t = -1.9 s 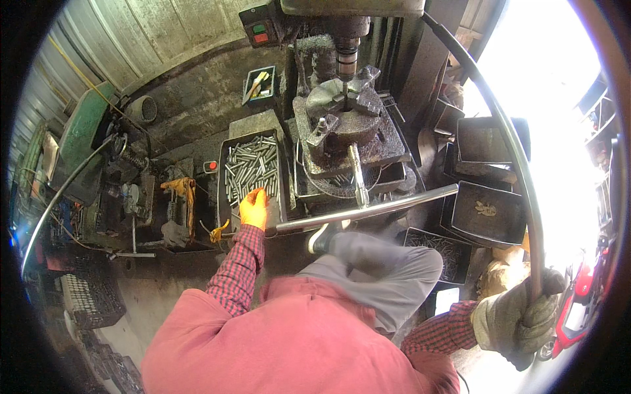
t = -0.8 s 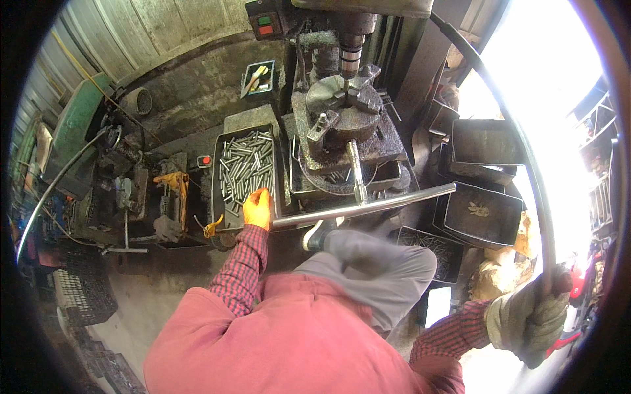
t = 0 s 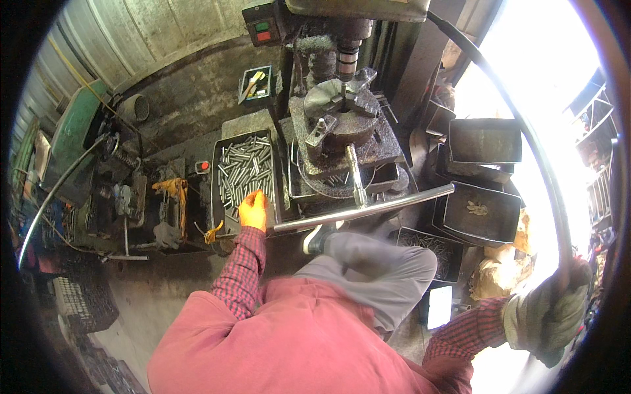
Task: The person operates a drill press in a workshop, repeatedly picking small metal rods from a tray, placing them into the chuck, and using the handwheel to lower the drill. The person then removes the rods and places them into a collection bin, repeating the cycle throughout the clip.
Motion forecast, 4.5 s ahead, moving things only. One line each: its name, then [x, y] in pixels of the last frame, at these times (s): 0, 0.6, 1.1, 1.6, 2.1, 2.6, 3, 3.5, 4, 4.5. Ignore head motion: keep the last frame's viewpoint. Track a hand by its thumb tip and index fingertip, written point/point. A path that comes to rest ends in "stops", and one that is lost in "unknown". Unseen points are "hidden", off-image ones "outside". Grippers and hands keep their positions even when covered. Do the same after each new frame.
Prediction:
long curved steel feed lever: [527, 131] [540, 133] [552, 131] [561, 126] [555, 113] stops
small metal rod: hidden [261, 160] [244, 158] [285, 191] hidden hidden hidden hidden [341, 90] [329, 83]
left hand: [260, 193]/[261, 191] [265, 162]/[265, 159] [250, 159]/[250, 155] [288, 199]/[289, 189] [304, 195]/[303, 193] [259, 158]/[259, 157] [351, 100]/[343, 96] [346, 101]/[341, 98] [343, 98]/[340, 97] [327, 77]/[327, 75]
right hand: [575, 317]/[576, 287] [586, 269]/[591, 298] unknown

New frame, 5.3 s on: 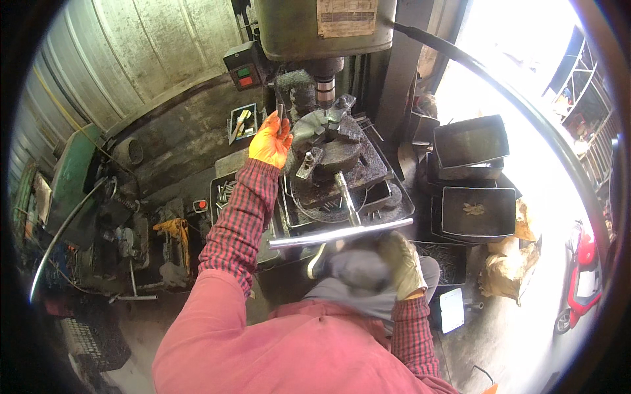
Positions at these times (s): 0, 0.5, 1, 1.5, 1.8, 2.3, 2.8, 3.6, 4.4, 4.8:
small wooden-handled brush: [239, 125] [239, 125] [239, 125] [239, 125] [239, 125] [239, 125] [239, 125] [236, 121] [232, 124] [301, 118]
small metal rod: [282, 111] [309, 107] [320, 117] [325, 120] [326, 120] [328, 120] [325, 120] [328, 132] stops
left hand: [272, 118]/[277, 115] [309, 112]/[311, 109] [320, 119]/[319, 120] [327, 126]/[321, 122] [330, 125]/[319, 121] [331, 126]/[321, 123] [327, 127]/[316, 119] [223, 127]/[223, 127] [219, 125]/[219, 122] [277, 127]/[279, 120]
right hand: [402, 238]/[391, 232] [409, 242]/[397, 234] [416, 247]/[404, 239] [382, 226]/[389, 209] [298, 257]/[303, 253] [319, 247]/[326, 233] [376, 205]/[387, 198] [403, 193]/[419, 195] stops

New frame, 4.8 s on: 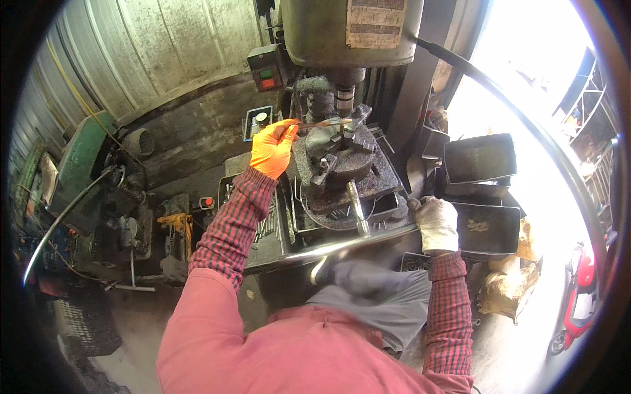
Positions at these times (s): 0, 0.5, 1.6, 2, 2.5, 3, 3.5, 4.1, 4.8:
long curved steel feed lever: [542, 133] [542, 133] [512, 137] [502, 138] [498, 148] [491, 157] [486, 159] [482, 163] [493, 164]
small wooden-handled brush: [317, 124] [251, 115] [255, 127] stops
left hand: [293, 131]/[296, 124] [240, 120]/[239, 119] [282, 247]/[279, 240] [303, 259]/[302, 255] [304, 260]/[305, 256] [305, 262]/[307, 258] [305, 263]/[306, 258] [308, 263]/[309, 258] [312, 263]/[313, 258]

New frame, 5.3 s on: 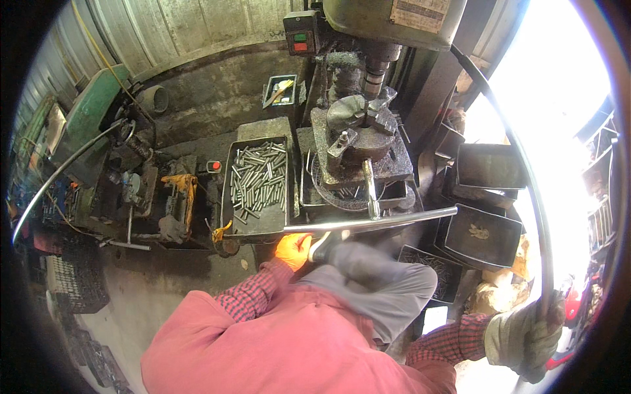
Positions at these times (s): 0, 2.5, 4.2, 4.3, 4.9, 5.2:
long curved steel feed lever: [524, 155] hidden [558, 141] stops
small metal rod: hidden hidden hidden hidden [247, 159] [277, 125]
left hand: [309, 239]/[311, 234] [303, 198]/[299, 184] [259, 184]/[258, 186] [259, 183]/[257, 186] [252, 168]/[252, 163] [273, 122]/[279, 121]

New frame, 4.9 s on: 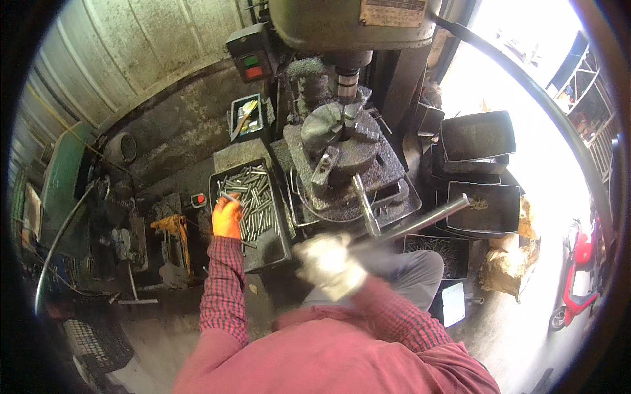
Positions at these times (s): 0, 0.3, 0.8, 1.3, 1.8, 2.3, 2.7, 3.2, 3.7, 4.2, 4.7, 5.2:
long curved steel feed lever: [556, 118] [556, 118] [556, 118] [556, 118] [556, 118] [556, 118] [556, 118] [556, 118] [556, 118] [556, 118] [556, 118] [550, 135]
small wooden-handled brush: [243, 119] [243, 119] [243, 119] [243, 119] [243, 119] [243, 119] [243, 119] [243, 120] [307, 124] [241, 112] [237, 119] [237, 119]
small metal rod: [229, 197] [250, 164] [336, 117] [343, 116] [342, 116] [344, 116] [343, 116] [344, 130] stops
left hand: [236, 202]/[235, 197] [244, 156]/[251, 152] [329, 114]/[330, 111] [341, 124]/[333, 121] [341, 123]/[329, 115] [344, 123]/[335, 117] [344, 125]/[334, 113] [240, 135]/[224, 126] [276, 137]/[278, 126] [234, 118]/[233, 117] [231, 138]/[211, 138] [260, 238]/[254, 236]
right hand: [306, 266]/[310, 256] [388, 238]/[401, 206] [383, 252]/[395, 241] [412, 234]/[439, 217] [315, 282]/[315, 245] [328, 267]/[323, 241] [395, 223]/[412, 201] [401, 204]/[420, 209] [400, 204]/[419, 213] [400, 205]/[416, 213] [450, 196]/[453, 180] unknown

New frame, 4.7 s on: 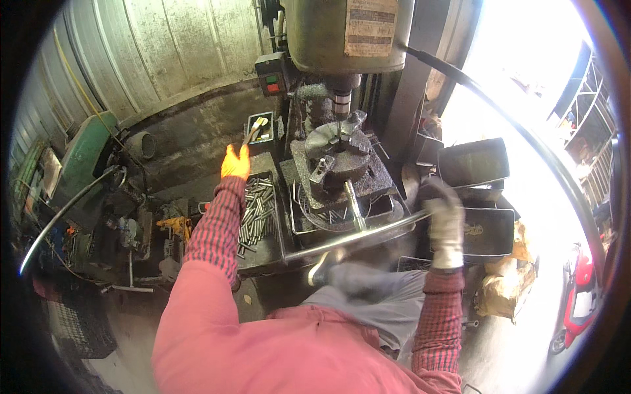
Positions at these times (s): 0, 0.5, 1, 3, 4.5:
long curved steel feed lever: [529, 138] [524, 139] [500, 150] [469, 155] [495, 159]
left hand: [245, 147]/[228, 146] [261, 242]/[255, 240] [275, 255]/[269, 249] [278, 264]/[276, 261] [283, 265]/[281, 262]
right hand: [427, 195]/[430, 182] [598, 237]/[600, 241] [564, 262]/[569, 272] [531, 280]/[518, 296] [567, 273]/[546, 288]

